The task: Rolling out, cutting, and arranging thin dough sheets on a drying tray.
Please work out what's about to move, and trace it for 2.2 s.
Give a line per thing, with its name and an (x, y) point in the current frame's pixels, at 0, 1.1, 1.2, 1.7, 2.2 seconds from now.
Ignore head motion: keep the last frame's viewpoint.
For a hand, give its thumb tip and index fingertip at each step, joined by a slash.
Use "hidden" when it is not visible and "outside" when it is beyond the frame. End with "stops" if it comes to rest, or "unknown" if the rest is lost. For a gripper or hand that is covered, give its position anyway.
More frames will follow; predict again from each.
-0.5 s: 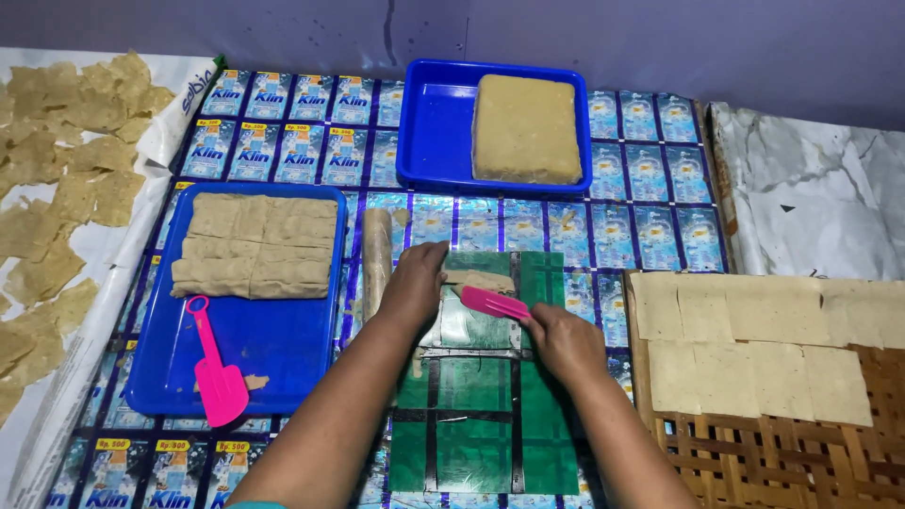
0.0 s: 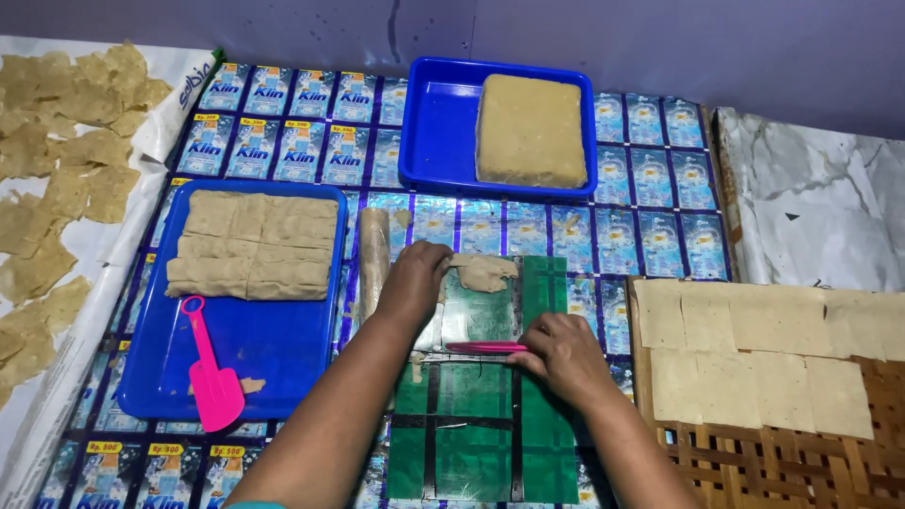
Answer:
pink plastic spatula: (489, 346) (481, 327) (481, 327) (460, 370) (480, 430)
left hand: (449, 264)/(452, 257) (468, 279)/(471, 266) (466, 280)/(472, 264) (468, 285)/(467, 260) (475, 279)/(476, 263)
right hand: (513, 355)/(525, 348) (490, 280)/(489, 274) (492, 282)/(488, 267) (458, 381)/(466, 376) (489, 284)/(484, 272)

